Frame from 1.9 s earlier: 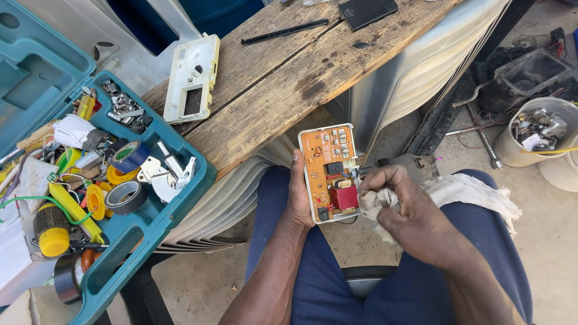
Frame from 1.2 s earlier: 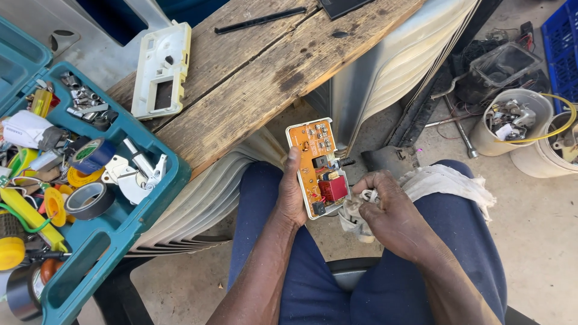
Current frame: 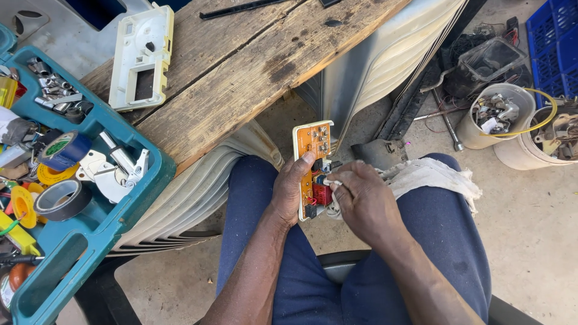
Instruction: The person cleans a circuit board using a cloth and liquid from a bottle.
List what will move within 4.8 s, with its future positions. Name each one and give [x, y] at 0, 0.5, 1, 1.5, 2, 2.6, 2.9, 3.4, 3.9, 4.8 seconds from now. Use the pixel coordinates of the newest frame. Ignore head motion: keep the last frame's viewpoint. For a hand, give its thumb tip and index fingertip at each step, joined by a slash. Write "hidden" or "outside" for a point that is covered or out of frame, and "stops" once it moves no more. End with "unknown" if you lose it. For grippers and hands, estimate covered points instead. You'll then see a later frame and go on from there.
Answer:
left hand: [319, 157]/[324, 144] [335, 163]/[330, 147] [334, 159]/[326, 144] [334, 155]/[323, 144] [330, 152]/[312, 150] [312, 149]/[310, 142] [311, 149]/[311, 142] [292, 149]/[304, 143] [286, 141]/[306, 140] [283, 148]/[299, 139]
right hand: [333, 181]/[327, 177] [335, 185]/[334, 176] [328, 185]/[331, 178] [324, 189]/[323, 181] [327, 199]/[324, 201] [352, 190]/[347, 185] [331, 196]/[329, 188] [337, 184]/[335, 177] [364, 177]/[359, 167] [332, 197]/[334, 178]

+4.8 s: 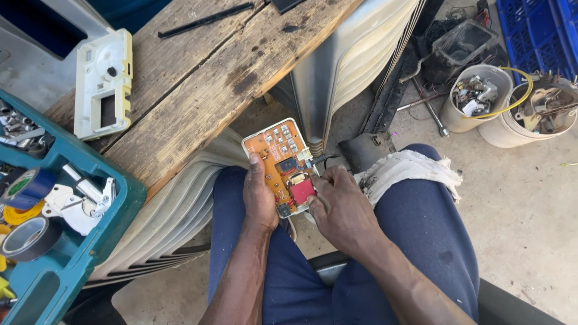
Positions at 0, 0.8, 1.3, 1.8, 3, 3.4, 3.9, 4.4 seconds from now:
orange circuit board in white case: [282, 168] [278, 168] [280, 169] [287, 176] [292, 177] [301, 174] [299, 192] [300, 182]
white cloth rag: [388, 177] [378, 183] [377, 190] [373, 187] [359, 179] [369, 176] [373, 180] [357, 178]
left hand: [256, 158]/[274, 146] [242, 155]/[264, 146] [238, 157]/[272, 140] [263, 169]/[297, 151] [255, 150]/[309, 142] [276, 154]/[316, 151] [287, 154]/[314, 156] [263, 158]/[312, 150]
right hand: [311, 201]/[312, 182] [352, 176]/[345, 158] [333, 186]/[331, 179] [321, 187]/[318, 175] [297, 158]/[296, 142] [289, 157]/[285, 152] [294, 157]/[289, 150] [361, 138]/[359, 127]

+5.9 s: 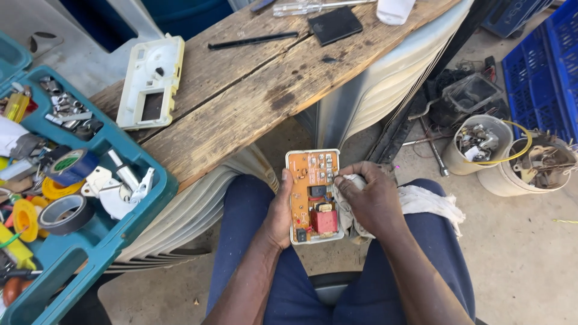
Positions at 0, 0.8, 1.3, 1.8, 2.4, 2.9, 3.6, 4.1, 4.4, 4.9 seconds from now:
orange circuit board in white case: [314, 197] [302, 193] [299, 185] [303, 187] [292, 181] [302, 185] stops
white cloth rag: [397, 202] [396, 161] [417, 119] [420, 201] [412, 218] [370, 214] [377, 204] [373, 203] [382, 201] [377, 205]
clear plastic bottle with white cap: [395, 9] [395, 9] outside [364, 205] [358, 224] [341, 193] [364, 167] [359, 167] [369, 160] [336, 165]
left hand: [288, 172]/[323, 169] [263, 175]/[311, 163] [262, 167]/[309, 157] [257, 168]/[316, 159] [245, 167]/[301, 152] [254, 169]/[313, 159] [258, 167]/[319, 160] stops
right hand: [339, 180]/[342, 173] [414, 29]/[441, 16] [418, 45]/[432, 37] [391, 223]/[387, 188] [386, 239]/[389, 219] [366, 206]/[365, 170] [386, 182]/[392, 153] [381, 181]/[392, 159] [388, 174]/[398, 149] [360, 179]/[366, 152]

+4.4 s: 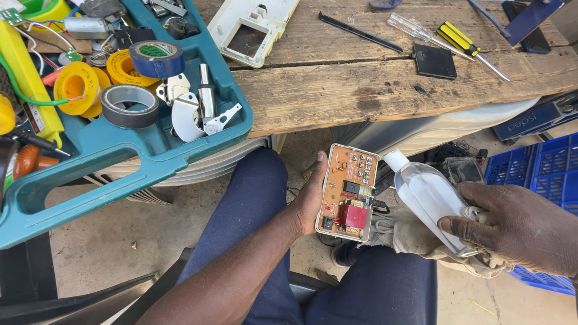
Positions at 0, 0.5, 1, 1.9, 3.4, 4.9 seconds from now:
orange circuit board in white case: [347, 192] [346, 194] [344, 189] [345, 191] [349, 196] [352, 204]
white cloth rag: [415, 239] [420, 243] [402, 256] [401, 253] [483, 173] [352, 192]
clear plastic bottle with white cap: [432, 201] [409, 193] [396, 229] [391, 225] outside outside
left hand: [317, 155]/[366, 173] [317, 154]/[365, 173] [311, 152]/[362, 171] [315, 153]/[364, 170] [320, 152]/[370, 176] [339, 169]/[359, 184]
right hand: [441, 220]/[448, 202] [421, 215]/[425, 191] [410, 247]/[410, 224] [405, 244]/[397, 207] [577, 112]/[551, 122] [346, 197]/[347, 185]

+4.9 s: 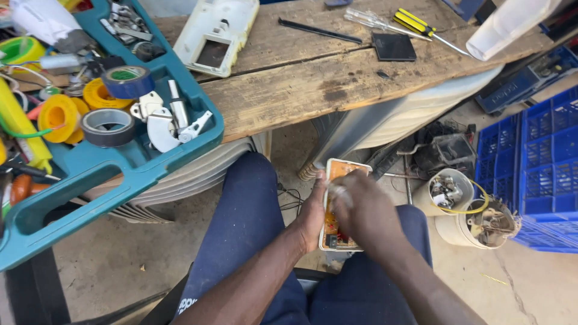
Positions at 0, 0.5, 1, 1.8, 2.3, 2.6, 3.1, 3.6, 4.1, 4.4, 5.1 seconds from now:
orange circuit board in white case: [343, 206] [350, 224] [350, 228] [347, 213] [348, 211] [352, 213] [351, 214] [357, 222] [357, 230] [355, 221] [351, 206]
white cloth rag: [341, 194] [366, 201] [346, 202] [355, 202] [374, 202] [385, 211] [386, 219] [382, 216] [381, 233] [382, 215] [379, 211]
left hand: [325, 175]/[348, 186] [331, 182]/[358, 191] [345, 186]/[366, 198] [324, 175]/[353, 175] [324, 177]/[354, 176] [332, 177]/[360, 180] [330, 181]/[356, 180] [341, 190]/[360, 185] [338, 197]/[369, 198] [330, 193]/[362, 188] [335, 175]/[354, 176]
right hand: [337, 200]/[336, 188] [346, 196]/[347, 185] [348, 195]/[353, 188] [347, 206]/[345, 196] [369, 197]/[368, 183] [379, 186]/[378, 178] [379, 195]/[374, 187] [377, 191]/[372, 185] [374, 204]/[375, 208] [370, 192]/[372, 193] [362, 210]/[355, 204]

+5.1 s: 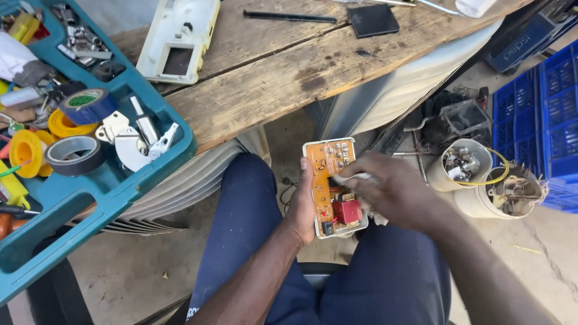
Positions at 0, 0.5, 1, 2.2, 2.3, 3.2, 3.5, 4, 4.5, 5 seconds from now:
orange circuit board in white case: [334, 188] [333, 192] [332, 187] [335, 183] [326, 179] [327, 183] [326, 175] [326, 176] [306, 166] [311, 170]
white cloth rag: [363, 190] [333, 210] [341, 217] [375, 218] [358, 227] [349, 244] [386, 222] [378, 221] [371, 227] [339, 219]
left hand: [310, 158]/[338, 156] [305, 154]/[335, 157] [305, 149]/[327, 155] [305, 154]/[342, 159] [301, 153]/[336, 156] [308, 157]/[328, 159] [293, 143]/[336, 148] [293, 145]/[326, 143] [266, 145]/[302, 136] [277, 154]/[313, 144]
right hand: [346, 190]/[339, 185] [323, 205]/[325, 199] [332, 213]/[332, 212] [341, 197]/[337, 186] [341, 200]/[338, 191] [346, 210]/[347, 208] [390, 187]/[390, 180] [365, 189]/[365, 182] [374, 181]/[373, 176] [360, 188]/[359, 191]

